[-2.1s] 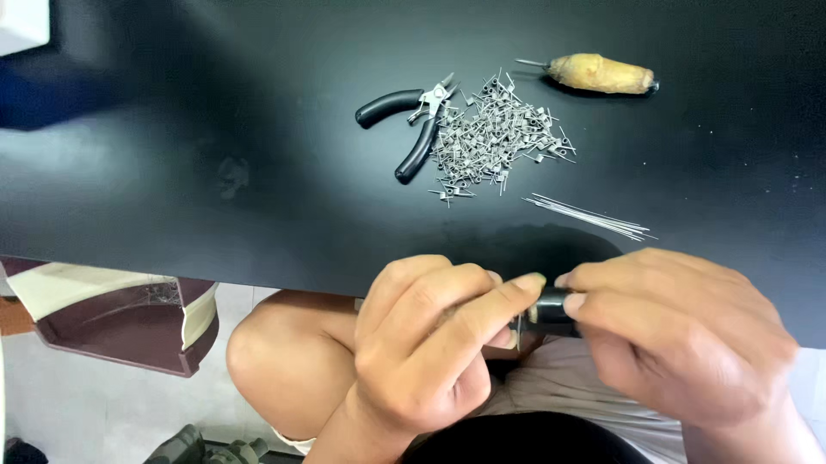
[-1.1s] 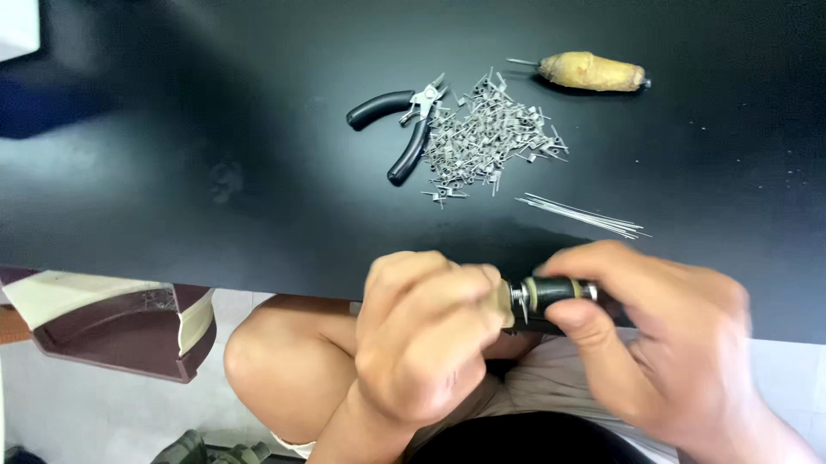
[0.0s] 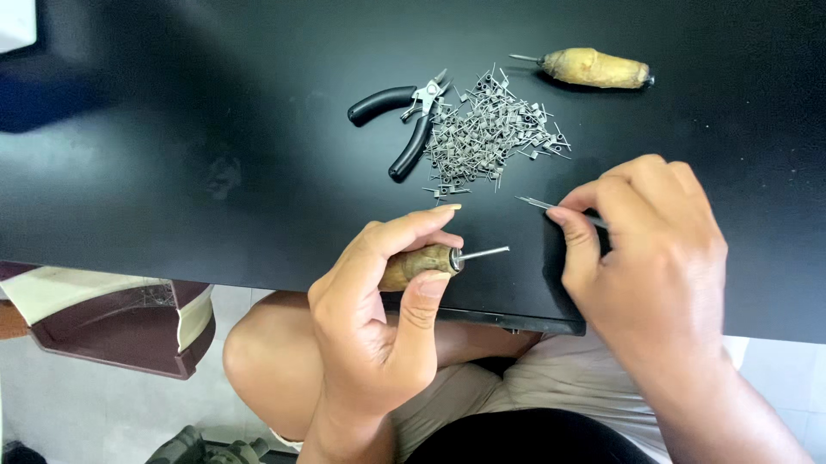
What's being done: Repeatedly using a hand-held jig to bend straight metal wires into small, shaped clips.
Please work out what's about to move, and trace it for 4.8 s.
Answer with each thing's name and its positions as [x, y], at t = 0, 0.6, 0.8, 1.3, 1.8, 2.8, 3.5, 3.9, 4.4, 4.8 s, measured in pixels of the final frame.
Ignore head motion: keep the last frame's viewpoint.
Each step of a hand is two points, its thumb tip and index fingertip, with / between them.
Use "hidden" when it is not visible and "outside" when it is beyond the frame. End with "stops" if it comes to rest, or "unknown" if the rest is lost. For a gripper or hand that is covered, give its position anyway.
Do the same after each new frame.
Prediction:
wooden-handled mandrel jig: [423, 264] [472, 331] [476, 336] [483, 333] [478, 296] [499, 322] [504, 316] [495, 310] [496, 307] [497, 298]
black winding tool: hidden hidden hidden hidden [562, 294] [549, 315] [557, 310] [556, 308] [557, 305] [558, 294]
thin metal wire: hidden [519, 347] [513, 360] [505, 298] [497, 228] [526, 382] [510, 287] [518, 281] [516, 287] [521, 308]
left hand: [436, 269]/[445, 219] [478, 333]/[521, 268] [483, 340]/[530, 273] [487, 348]/[531, 300] [464, 295]/[500, 256] [485, 335]/[501, 316] [501, 304]/[507, 308] [492, 311]/[484, 317] [492, 306]/[490, 311] [487, 294]/[499, 296]
right hand: [566, 200]/[577, 213] [545, 337]/[530, 335] [531, 340]/[522, 343] [562, 303]/[528, 336] [568, 287]/[544, 272] [528, 336]/[561, 310] [582, 329]/[571, 310] [572, 326]/[555, 286] [585, 324]/[561, 301] [556, 309]/[553, 277]

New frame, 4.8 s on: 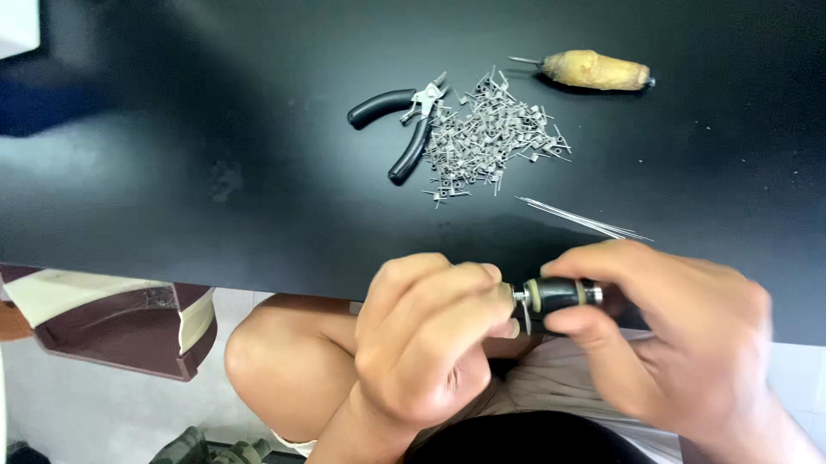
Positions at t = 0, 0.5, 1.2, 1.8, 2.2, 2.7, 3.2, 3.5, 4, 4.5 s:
wooden-handled mandrel jig: [501, 299] [454, 236] [439, 287] [465, 310] [475, 336] [481, 331] [486, 294] [474, 301] [509, 315] [507, 317]
black winding tool: [563, 295] [632, 223] [621, 259] [627, 313] [624, 320] [619, 329] [570, 294] [555, 294] [551, 314] [551, 309]
thin metal wire: hidden hidden [537, 244] [527, 311] [513, 362] [544, 270] [505, 229] [502, 250] [533, 381] [519, 365]
left hand: [491, 295]/[503, 297] [460, 241]/[464, 237] [442, 294]/[470, 240] [470, 319]/[504, 252] [483, 344]/[533, 278] [477, 325]/[527, 305] [478, 297]/[511, 258] [473, 298]/[503, 277] [504, 308]/[506, 311] [491, 298]/[518, 294]
right hand: [560, 311]/[557, 278] [605, 230]/[605, 221] [571, 228]/[567, 254] [552, 274]/[546, 310] [557, 327]/[527, 342] [565, 292]/[591, 277] [574, 268]/[539, 274] [584, 318]/[548, 307] [576, 303]/[571, 310] [581, 286]/[569, 304]

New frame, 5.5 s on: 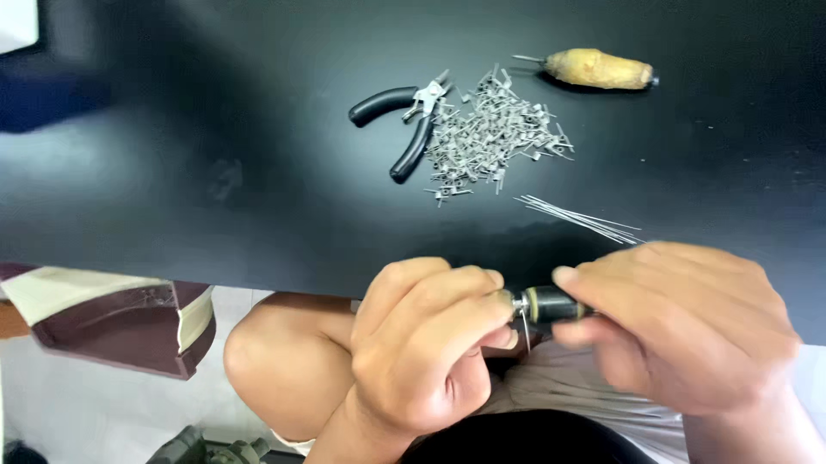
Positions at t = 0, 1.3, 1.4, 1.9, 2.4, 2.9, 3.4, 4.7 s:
wooden-handled mandrel jig: [503, 307] [428, 202] [427, 202] [420, 203] [467, 315] [465, 325] [479, 301] hidden
black winding tool: [555, 304] hidden hidden [654, 241] [640, 283] [623, 331] [603, 255] [567, 316]
thin metal wire: hidden hidden hidden [563, 217] [513, 327] [504, 347] [502, 233] [522, 358]
left hand: [493, 311]/[500, 304] [442, 218]/[424, 208] [440, 219]/[422, 209] [412, 213]/[419, 203] [462, 311]/[517, 266] [465, 328]/[520, 281] [454, 296]/[506, 265] [503, 319]/[539, 290]
right hand: [567, 323]/[563, 285] [571, 202]/[577, 223] [569, 199]/[573, 223] [600, 204]/[583, 216] [520, 300]/[527, 318] [509, 323]/[509, 336] [596, 282]/[582, 233] [603, 334]/[578, 334]

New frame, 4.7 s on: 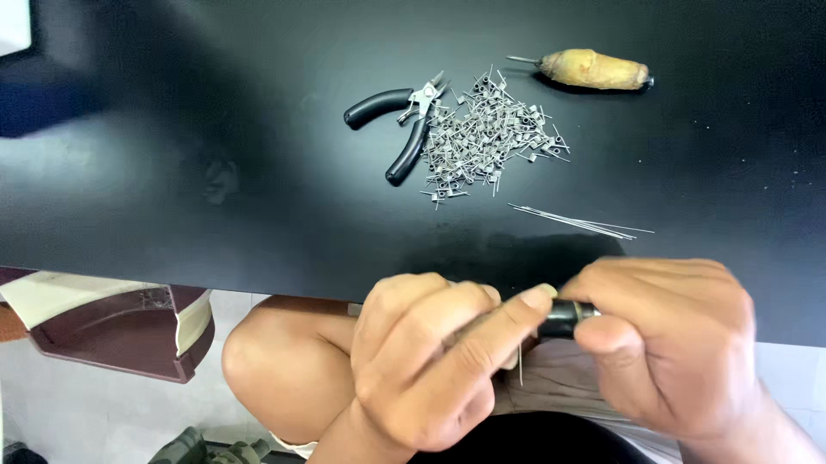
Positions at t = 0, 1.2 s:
black winding tool: [565, 318] [553, 296]
thin metal wire: [520, 361] [527, 325]
left hand: [501, 322]/[537, 292] [483, 294]/[498, 304]
right hand: [602, 337]/[577, 335] [562, 318]/[564, 278]

